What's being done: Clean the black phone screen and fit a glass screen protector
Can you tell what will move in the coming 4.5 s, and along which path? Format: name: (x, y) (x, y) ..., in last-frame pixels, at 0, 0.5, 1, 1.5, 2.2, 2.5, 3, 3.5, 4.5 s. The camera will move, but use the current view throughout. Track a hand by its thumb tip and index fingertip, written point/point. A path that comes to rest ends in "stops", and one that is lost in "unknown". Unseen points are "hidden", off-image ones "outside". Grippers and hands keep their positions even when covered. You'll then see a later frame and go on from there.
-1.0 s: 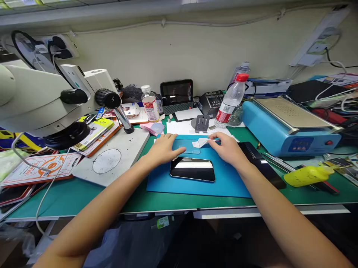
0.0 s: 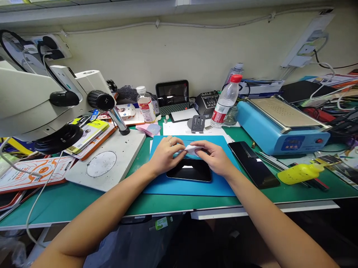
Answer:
white cleaning wipe: (191, 149) (184, 148) (184, 149) (172, 168) (173, 170) (173, 170) (177, 169) (200, 173) (203, 161)
left hand: (186, 151)/(185, 152) (180, 146)/(182, 141) (173, 144)/(177, 135) (160, 135)/(165, 131) (162, 135)/(167, 135) (162, 135)/(168, 135) (169, 140)/(174, 142) (179, 181)/(184, 159) (179, 175)/(184, 156)
right hand: (195, 150)/(189, 145) (188, 156)/(187, 141) (188, 146)/(186, 149) (162, 193)/(162, 169) (153, 198)/(165, 167) (154, 201)/(166, 168) (162, 201)/(169, 169) (190, 206)/(192, 172) (187, 184)/(195, 159)

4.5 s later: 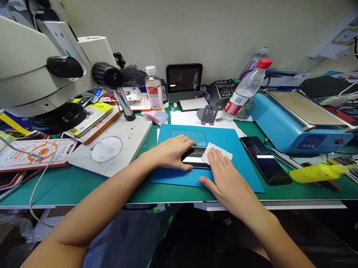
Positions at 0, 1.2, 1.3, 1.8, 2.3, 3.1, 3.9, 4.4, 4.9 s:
white cleaning wipe: (216, 155) (188, 153) (191, 155) (199, 158) (193, 158) (213, 157) (218, 157) (201, 154) (208, 159)
left hand: (190, 167)/(196, 148) (181, 164)/(184, 147) (181, 165)/(184, 147) (176, 166)/(188, 144) (177, 167)/(188, 145) (178, 168)/(189, 143) (185, 171)/(189, 142) (184, 169)/(189, 142) (185, 173)/(191, 143)
right hand: (198, 177)/(207, 152) (170, 188)/(177, 155) (175, 189)/(180, 157) (183, 186)/(187, 157) (178, 188)/(182, 158) (191, 180)/(200, 153) (201, 181)/(207, 154) (179, 183)/(190, 154) (189, 182)/(194, 156)

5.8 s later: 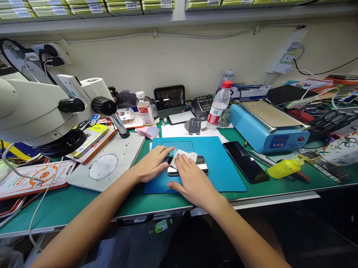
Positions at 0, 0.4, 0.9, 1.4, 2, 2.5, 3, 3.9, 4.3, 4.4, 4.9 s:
white cleaning wipe: (184, 159) (192, 168) (202, 161) (187, 159) (199, 162) (183, 173) (173, 164) (175, 166) (202, 160) (205, 164) (175, 160)
left hand: (170, 165)/(176, 149) (170, 164)/(175, 151) (174, 170)/(175, 152) (166, 156)/(167, 155) (164, 150)/(164, 160) (164, 150)/(163, 160) (161, 149)/(161, 159) (161, 150)/(162, 159) (162, 149)/(161, 160) (163, 148)/(160, 160) (162, 152)/(161, 157)
right hand: (166, 184)/(175, 158) (180, 197)/(182, 169) (186, 180)/(194, 160) (168, 183)/(178, 159) (178, 183)/(189, 160) (167, 204)/(174, 173) (156, 190)/(165, 163) (160, 200)/(166, 169) (185, 184)/(193, 160) (186, 190)/(194, 164) (156, 188)/(167, 160)

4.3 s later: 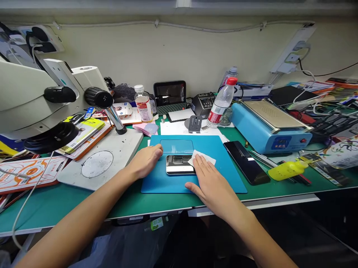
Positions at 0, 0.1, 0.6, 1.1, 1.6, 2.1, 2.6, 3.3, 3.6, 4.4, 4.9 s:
white cleaning wipe: (202, 159) (205, 164) (173, 158) (201, 164) (173, 159) (203, 167) (205, 161) (199, 159) (176, 158) (204, 171) (203, 168)
left hand: (161, 146)/(159, 158) (162, 146)/(158, 158) (161, 150)/(159, 155) (163, 155)/(160, 159) (161, 155)/(165, 157) (173, 174)/(175, 152) (172, 177)/(174, 154) (173, 175)/(174, 152) (170, 172)/(174, 146) (173, 179)/(176, 151) (174, 176)/(177, 153)
right hand: (184, 184)/(192, 159) (185, 190)/(193, 163) (153, 188)/(165, 158) (187, 190)/(190, 163) (148, 190)/(161, 159) (188, 195)/(194, 167) (187, 178)/(197, 159) (169, 176)/(185, 156) (148, 185)/(163, 155) (192, 200)/(195, 170) (185, 196)/(191, 168)

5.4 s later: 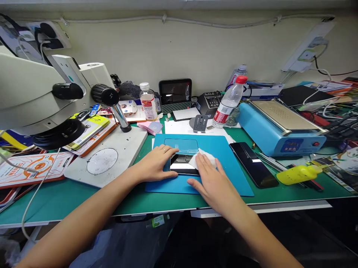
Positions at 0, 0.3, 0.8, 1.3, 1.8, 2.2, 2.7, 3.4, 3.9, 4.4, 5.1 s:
white cleaning wipe: (202, 159) (181, 161) (209, 164) (186, 165) (178, 161) (194, 170) (189, 162) (193, 164) (193, 163) (194, 162) (186, 157)
left hand: (180, 175)/(181, 152) (178, 164)/(180, 146) (169, 160)/(180, 146) (171, 152)/(178, 141) (168, 148)/(173, 136) (169, 147)/(175, 138) (169, 148)/(174, 138) (169, 148)/(175, 140) stops
right hand: (186, 179)/(193, 157) (157, 192)/(166, 163) (187, 182)/(198, 160) (170, 196)/(177, 165) (159, 189)/(170, 161) (186, 179)/(188, 170) (176, 179)/(177, 165) (179, 181)/(179, 164) (179, 182)/(180, 163) (179, 182)/(181, 161) (165, 180)/(176, 154)

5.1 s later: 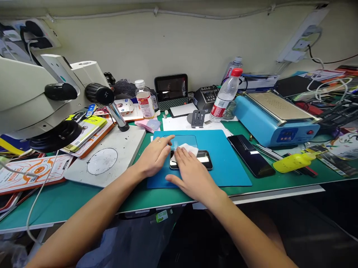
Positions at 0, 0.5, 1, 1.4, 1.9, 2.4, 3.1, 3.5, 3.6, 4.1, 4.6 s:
white cleaning wipe: (185, 153) (206, 161) (210, 160) (210, 152) (188, 152) (192, 163) (187, 151) (185, 160) (195, 161) (183, 153) (204, 163)
right hand: (166, 176)/(176, 151) (194, 190)/(194, 162) (197, 181)/(200, 158) (193, 171)/(200, 152) (165, 173)/(176, 150) (174, 196)/(180, 165) (161, 171)/(178, 149) (168, 193)/(174, 162) (180, 194)/(184, 164) (155, 172)/(173, 150) (189, 194)/(191, 165)

